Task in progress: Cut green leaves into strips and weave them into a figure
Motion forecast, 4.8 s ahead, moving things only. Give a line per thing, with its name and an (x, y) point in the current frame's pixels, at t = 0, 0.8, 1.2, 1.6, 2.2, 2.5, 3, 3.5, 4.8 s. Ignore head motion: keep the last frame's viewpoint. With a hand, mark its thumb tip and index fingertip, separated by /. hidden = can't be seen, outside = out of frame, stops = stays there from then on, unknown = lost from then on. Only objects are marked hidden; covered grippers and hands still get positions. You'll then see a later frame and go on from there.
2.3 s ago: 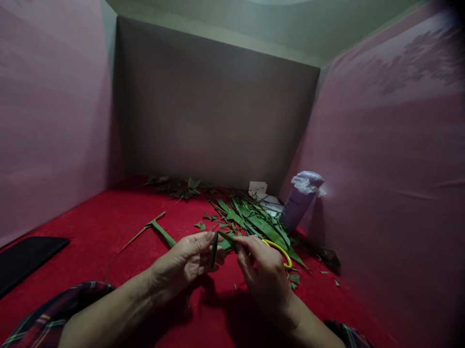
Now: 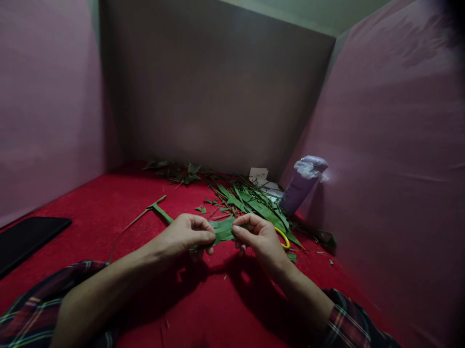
left hand: (220, 235)/(214, 239) (221, 231)/(213, 236) (219, 224)/(214, 234) (214, 244)/(215, 227) (214, 228)/(211, 230) (214, 230)/(210, 230) (213, 230)/(210, 230) (213, 231)/(209, 231) (164, 183)/(160, 184)
right hand: (232, 226)/(236, 228) (237, 224)/(239, 225) (239, 222)/(241, 223) stops

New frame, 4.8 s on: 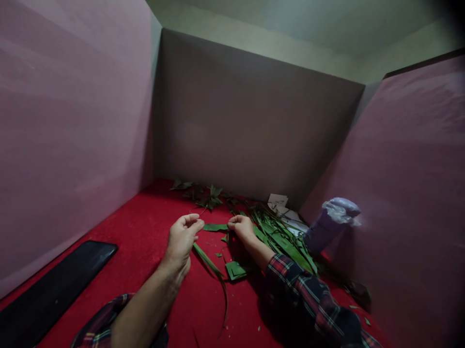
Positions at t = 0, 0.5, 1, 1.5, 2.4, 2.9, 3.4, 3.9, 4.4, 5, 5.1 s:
wide green leaf strip: (236, 269) (236, 269) (236, 269) (243, 267) (249, 274) (251, 265) (250, 242) (252, 243) (247, 253) stops
green leaf piece: (237, 276) (237, 276) (237, 276) (237, 276) (266, 297) (288, 285) (288, 285) (288, 285) hidden hidden hidden
left hand: (206, 220)/(199, 217) (211, 222)/(204, 221) (237, 253)/(237, 254) (238, 270)/(237, 271) (241, 274)/(245, 270) (246, 274)/(248, 255) (260, 257)/(252, 250) (258, 242)/(254, 253) (248, 250)/(244, 262) (248, 249)/(245, 257) (249, 251)/(246, 261)

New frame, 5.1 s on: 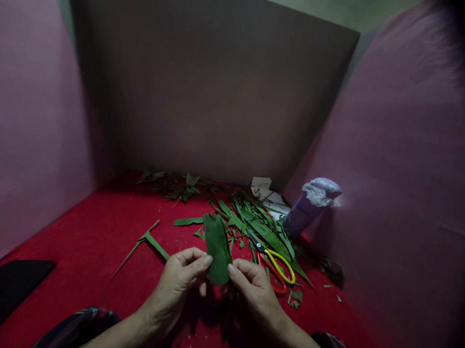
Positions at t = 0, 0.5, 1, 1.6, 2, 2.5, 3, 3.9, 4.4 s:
wide green leaf strip: (217, 249) (216, 257) (216, 257) (227, 259) (233, 261) (226, 258) (217, 261) (214, 260) (207, 252)
left hand: (212, 256)/(209, 267) (217, 264)/(209, 262) (217, 268)/(211, 269) (223, 280)/(221, 285) (231, 292)/(224, 296) (225, 279)/(223, 280) (221, 266)/(210, 278) (217, 263)/(210, 276) (210, 252)/(201, 264)
right hand: (228, 265)/(228, 285) (227, 268)/(220, 288) (223, 274)/(225, 284) (224, 277)/(223, 284) (221, 284)/(216, 290) (223, 280)/(222, 287) (223, 282)/(224, 290) (223, 275)/(224, 289) (273, 267)/(271, 267)

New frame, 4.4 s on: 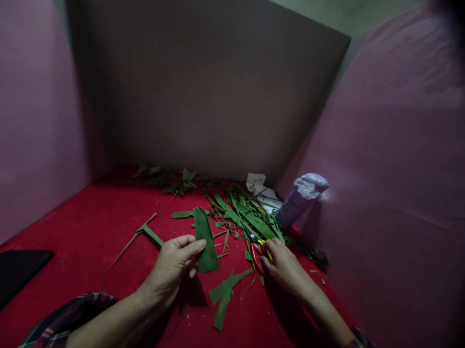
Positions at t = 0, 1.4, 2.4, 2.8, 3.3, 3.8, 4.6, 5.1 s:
wide green leaf strip: (205, 240) (184, 220) (190, 224) (190, 225) (194, 231) (194, 234) (200, 239) (200, 240)
scissors with red and yellow handles: (259, 247) (218, 270) (220, 274) (217, 275) stops
left hand: (207, 239)/(199, 251) (186, 221)/(182, 232) (190, 227)/(185, 239) (191, 227)/(185, 240) (195, 231)/(189, 245) (197, 233)/(191, 247) (201, 238)/(196, 252) (203, 239)/(196, 254)
right hand: (265, 254)/(264, 255) (208, 288)/(215, 270) (208, 290)/(213, 275) (206, 290)/(211, 282) (203, 294)/(212, 273) (207, 294)/(208, 282) (212, 294)/(208, 277) (211, 295)/(207, 279)

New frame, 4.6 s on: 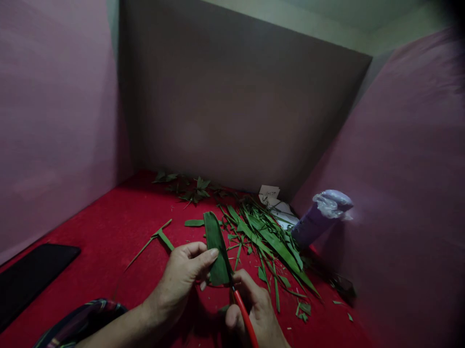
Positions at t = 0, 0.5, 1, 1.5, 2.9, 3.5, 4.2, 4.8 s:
wide green leaf strip: (217, 249) (217, 251) (222, 260) (223, 261) (223, 269) (217, 275) (220, 281) (220, 285)
left hand: (218, 249)/(212, 263) (220, 250)/(213, 265) (224, 260)/(218, 276) (224, 260)/(218, 276) (221, 250)/(218, 262) (215, 244)/(212, 259) (221, 251)/(216, 267) (221, 253)/(218, 270)
right hand: (229, 312)/(222, 292) (228, 313)/(221, 294) (231, 310)/(222, 294) (230, 312)/(223, 295) (228, 301)/(220, 300) (228, 317)/(214, 302) unknown

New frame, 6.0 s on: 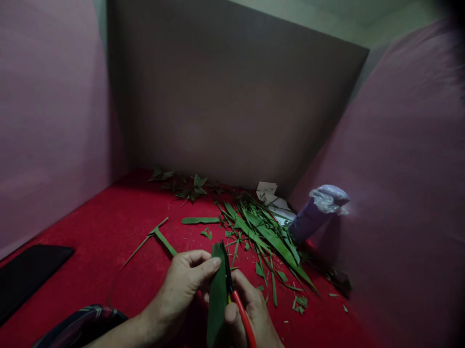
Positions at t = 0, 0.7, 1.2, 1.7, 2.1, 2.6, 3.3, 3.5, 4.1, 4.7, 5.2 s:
wide green leaf strip: (217, 292) (217, 297) (217, 334) (225, 309) (231, 272) (222, 268) (220, 268) (219, 268) (217, 268) (218, 281) (219, 281)
scissors with red and yellow handles: (233, 291) (250, 271) (253, 272) (264, 271) (274, 270) (261, 278) (240, 298) (238, 303) (242, 277) stops
left hand: (223, 258)/(218, 275) (225, 260)/(218, 276) (236, 291)/(223, 302) (239, 299)/(227, 299) (221, 275)/(230, 275) (218, 283)/(231, 276) (220, 282)/(223, 287) (224, 289)/(217, 299) (223, 259)/(222, 265) (226, 264)/(219, 279) (225, 262)/(218, 278)
right hand: (227, 312)/(214, 296) (235, 275)/(239, 264) (234, 281)/(242, 264) (242, 276)/(249, 260) (270, 265)/(263, 255) (248, 280)/(247, 267) (240, 298)/(229, 293) (239, 301)/(228, 296) (221, 282)/(231, 267) (223, 294)/(230, 269) (224, 293)/(230, 267)

